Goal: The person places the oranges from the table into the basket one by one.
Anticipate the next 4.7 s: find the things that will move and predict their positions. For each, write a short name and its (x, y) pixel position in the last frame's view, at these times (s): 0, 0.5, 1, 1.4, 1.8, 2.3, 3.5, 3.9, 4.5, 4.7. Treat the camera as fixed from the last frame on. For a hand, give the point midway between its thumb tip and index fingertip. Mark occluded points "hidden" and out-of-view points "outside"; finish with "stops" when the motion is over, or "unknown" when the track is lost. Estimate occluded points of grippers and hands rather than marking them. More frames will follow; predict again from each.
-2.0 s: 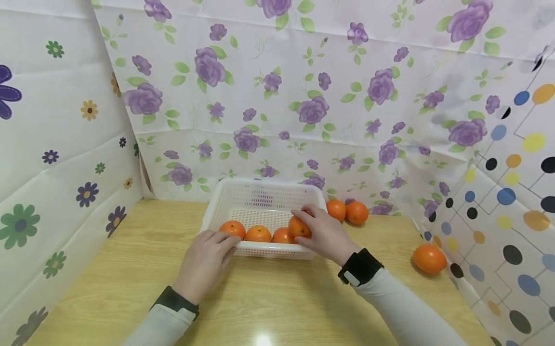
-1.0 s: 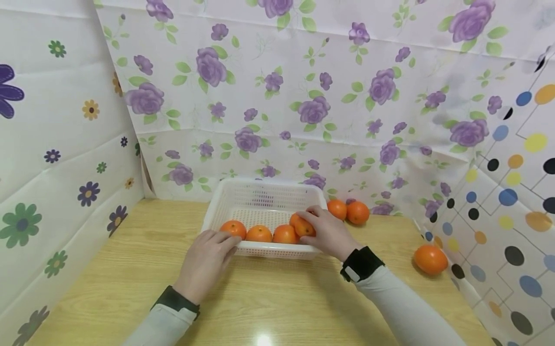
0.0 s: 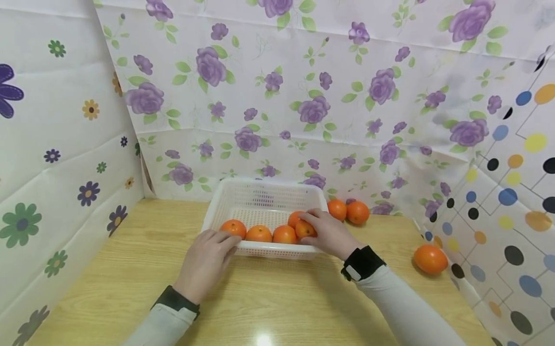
right hand: (295, 227) (306, 223) (329, 225) (356, 232) (379, 238) (396, 243) (409, 248) stops

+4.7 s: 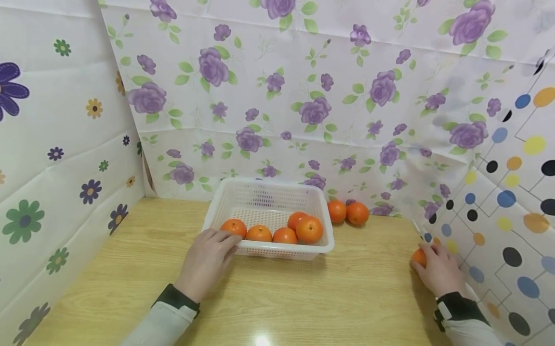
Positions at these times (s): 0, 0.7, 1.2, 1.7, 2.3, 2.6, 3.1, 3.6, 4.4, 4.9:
orange: (426, 259) (423, 257) (408, 251) (387, 244) (370, 241) (364, 240) (355, 239) (345, 237) (341, 217) (316, 208)
right hand: (410, 251) (407, 252) (392, 245) (373, 239) (357, 238) (352, 236) (343, 237) (334, 233) (330, 215) (306, 208)

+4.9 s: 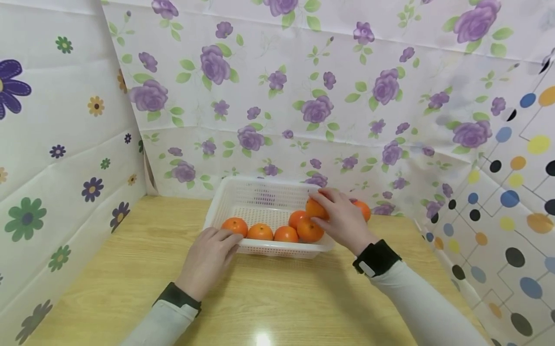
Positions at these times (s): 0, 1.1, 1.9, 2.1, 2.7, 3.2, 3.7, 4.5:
orange: (317, 208) (285, 210) (283, 212) (281, 212) (283, 211) (274, 217) (267, 216) (267, 216)
right hand: (307, 207) (275, 211) (270, 215) (269, 215) (271, 214) (269, 221) (271, 221) (285, 213)

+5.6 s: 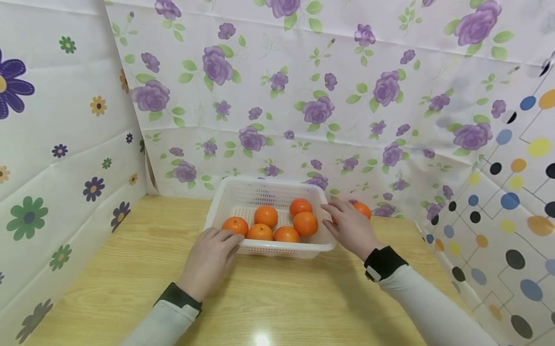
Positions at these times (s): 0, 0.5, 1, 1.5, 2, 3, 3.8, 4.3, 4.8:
right hand: (318, 213) (327, 213) (334, 215) (335, 215) (335, 216) (336, 213) (345, 215) stops

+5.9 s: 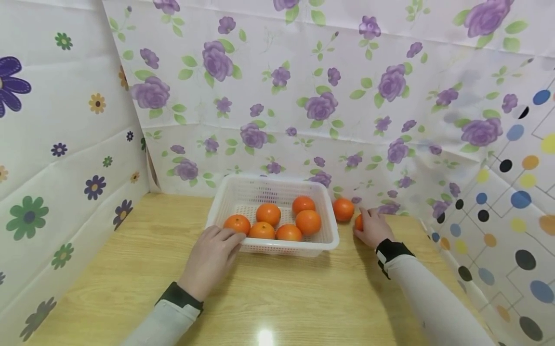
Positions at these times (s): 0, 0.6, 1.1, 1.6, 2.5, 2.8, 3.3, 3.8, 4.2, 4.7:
orange: (364, 222) (364, 224) (364, 224) (364, 225) (357, 226) (352, 225) (349, 224) (343, 223) (337, 223) (327, 223)
right hand: (353, 217) (353, 218) (354, 219) (354, 220) (346, 221) (342, 222) (338, 222) (332, 221) (324, 222) (315, 223)

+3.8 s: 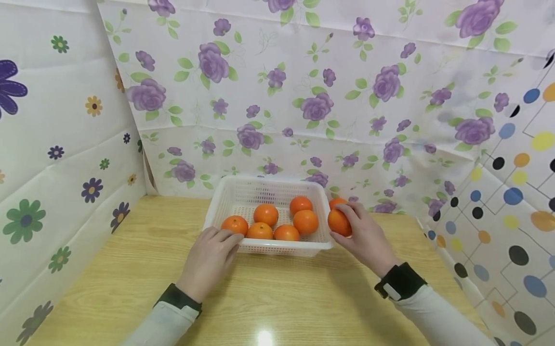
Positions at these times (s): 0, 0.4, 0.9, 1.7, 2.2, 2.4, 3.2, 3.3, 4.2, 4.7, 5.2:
orange: (340, 222) (334, 222) (324, 223) (306, 223) (303, 222) (302, 222) (300, 223) (300, 223) (295, 212) (294, 209) (290, 208)
right hand: (329, 221) (322, 221) (312, 222) (295, 222) (292, 222) (291, 223) (287, 223) (288, 222) (284, 211) (282, 208) (279, 207)

